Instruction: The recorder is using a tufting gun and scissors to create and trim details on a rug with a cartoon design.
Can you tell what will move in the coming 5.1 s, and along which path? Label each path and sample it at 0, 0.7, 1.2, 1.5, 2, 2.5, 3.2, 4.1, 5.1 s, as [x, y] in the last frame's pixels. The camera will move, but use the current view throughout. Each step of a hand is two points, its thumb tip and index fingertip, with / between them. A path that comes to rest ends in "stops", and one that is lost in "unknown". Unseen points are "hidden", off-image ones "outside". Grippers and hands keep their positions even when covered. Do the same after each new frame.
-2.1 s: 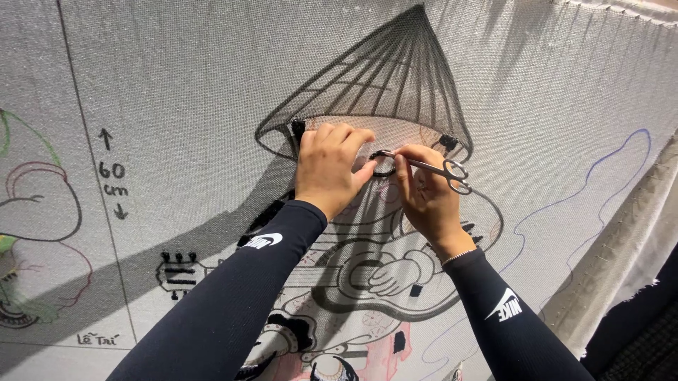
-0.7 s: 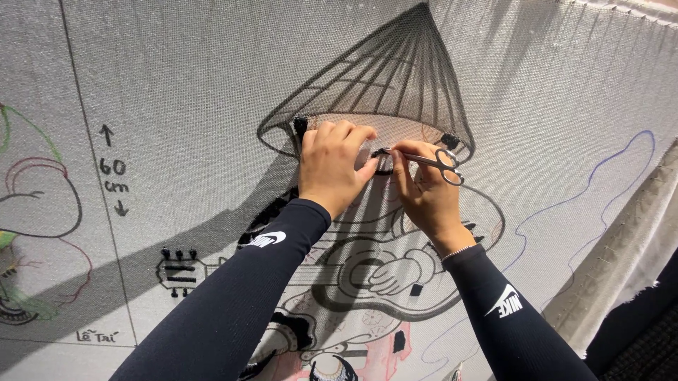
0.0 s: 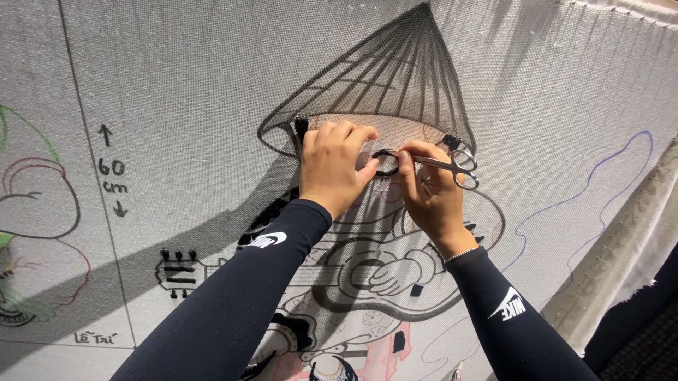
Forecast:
small silver scissors: [438, 164] [427, 163] [428, 167] [437, 175] [443, 176] [447, 177] [455, 189] [438, 191] [440, 189]
left hand: [377, 161]/[371, 137] [378, 162]/[374, 141] [379, 164]/[380, 146] [378, 162]/[377, 142] [378, 166]/[383, 149] [380, 163]/[377, 148] [391, 153]/[385, 151] [369, 208]/[391, 174] [380, 201]/[389, 169]
right hand: [402, 155]/[402, 148] [398, 157]/[400, 150] [400, 158]/[403, 151] [404, 162]/[404, 154] [410, 162]/[410, 154] [411, 163]/[411, 155] [421, 175]/[419, 165] [408, 182]/[409, 172] [409, 178]/[410, 169]

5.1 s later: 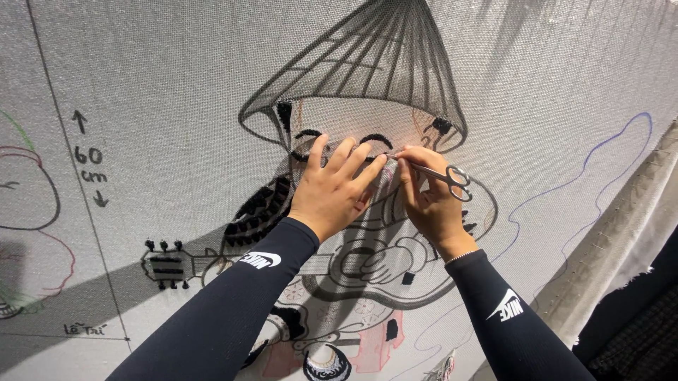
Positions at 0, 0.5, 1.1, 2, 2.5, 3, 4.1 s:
small silver scissors: [435, 175] [437, 175] [443, 176] [436, 175] [445, 179] [414, 190] [425, 193]
left hand: [373, 188]/[383, 154] [371, 191]/[385, 155] [375, 185]/[382, 150] [371, 186]/[381, 152] [366, 192]/[373, 146] [351, 194]/[351, 156] [348, 198]/[357, 156]
right hand: [403, 163]/[404, 154] [404, 163]/[405, 153] [407, 164]/[407, 154] [402, 164]/[403, 155] [406, 166]/[407, 157] [380, 173]/[381, 166] [392, 178]/[394, 170]

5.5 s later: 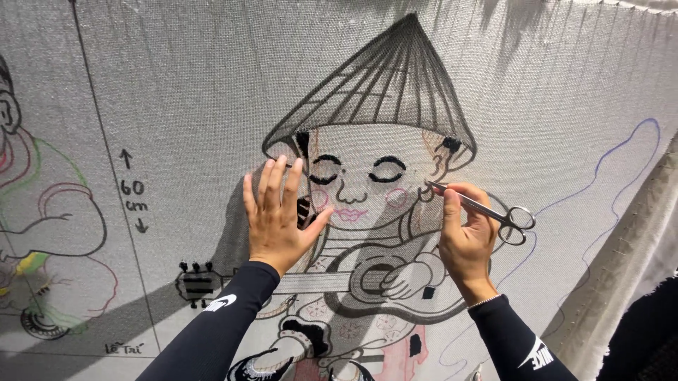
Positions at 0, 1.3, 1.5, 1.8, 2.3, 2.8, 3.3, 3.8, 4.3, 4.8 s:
small silver scissors: [486, 212] [369, 214] [374, 213] [373, 215] [376, 210] [378, 209] [387, 215] [371, 210] [377, 212] [378, 214]
left hand: [333, 212]/[300, 164] [324, 229]/[324, 188] [325, 228]/[325, 186] [329, 230]/[327, 187] stops
right hand: [447, 195]/[445, 187] [340, 200]/[340, 187] [341, 200]/[344, 187] stops

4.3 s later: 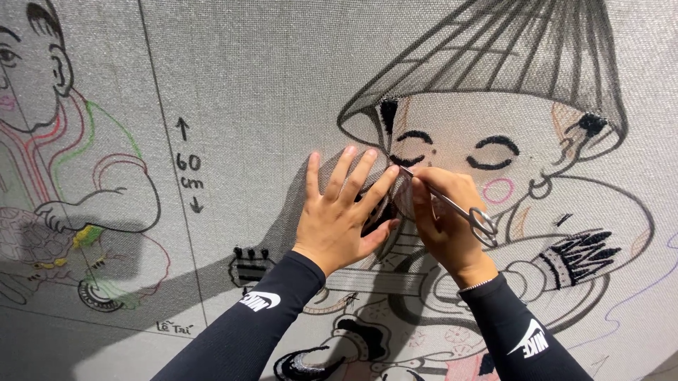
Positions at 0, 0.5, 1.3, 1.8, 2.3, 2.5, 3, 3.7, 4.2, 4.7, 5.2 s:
small silver scissors: [459, 210] [460, 212] [464, 204] [468, 204] [464, 201] [472, 209] [470, 203] [483, 204] [496, 205] [482, 191] [479, 194]
left hand: [393, 222]/[396, 169] [393, 220]/[396, 168] [393, 219]/[397, 169] [394, 220]/[395, 169] [395, 220]/[398, 169] [397, 221]/[397, 171] [399, 222]/[402, 172] [405, 225]/[408, 170] [402, 227]/[408, 174] [411, 211]/[413, 150] [408, 206]/[414, 147]
right hand: [414, 183]/[416, 172] [414, 184]/[418, 174] [419, 177]/[423, 168] [422, 177]/[425, 168] [418, 180]/[421, 170] [426, 180]/[428, 172] [426, 177]/[429, 168] [435, 175]/[438, 166] [445, 171]/[449, 161] [435, 162]/[439, 151] [433, 165]/[437, 153]

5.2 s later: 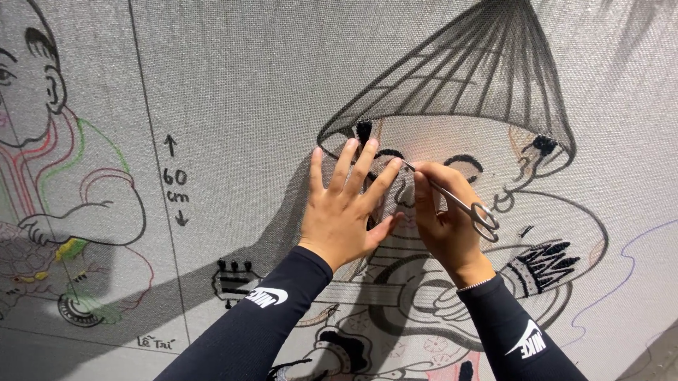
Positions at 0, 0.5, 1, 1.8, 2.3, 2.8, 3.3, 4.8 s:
small silver scissors: [460, 204] [447, 198] [449, 197] [461, 198] [444, 193] [456, 199] [445, 198] [453, 199]

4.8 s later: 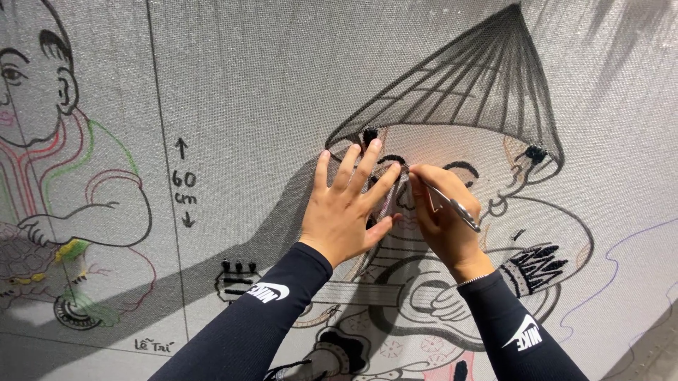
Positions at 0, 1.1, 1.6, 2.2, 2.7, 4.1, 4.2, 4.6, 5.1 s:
small silver scissors: [449, 201] [456, 205] [460, 204] [449, 198] [453, 197] [470, 179] stops
right hand: [414, 178]/[416, 167] [419, 180]/[418, 173] [420, 180]/[420, 172] [416, 177]/[415, 170] [419, 176]/[418, 170] [431, 166]/[432, 161] stops

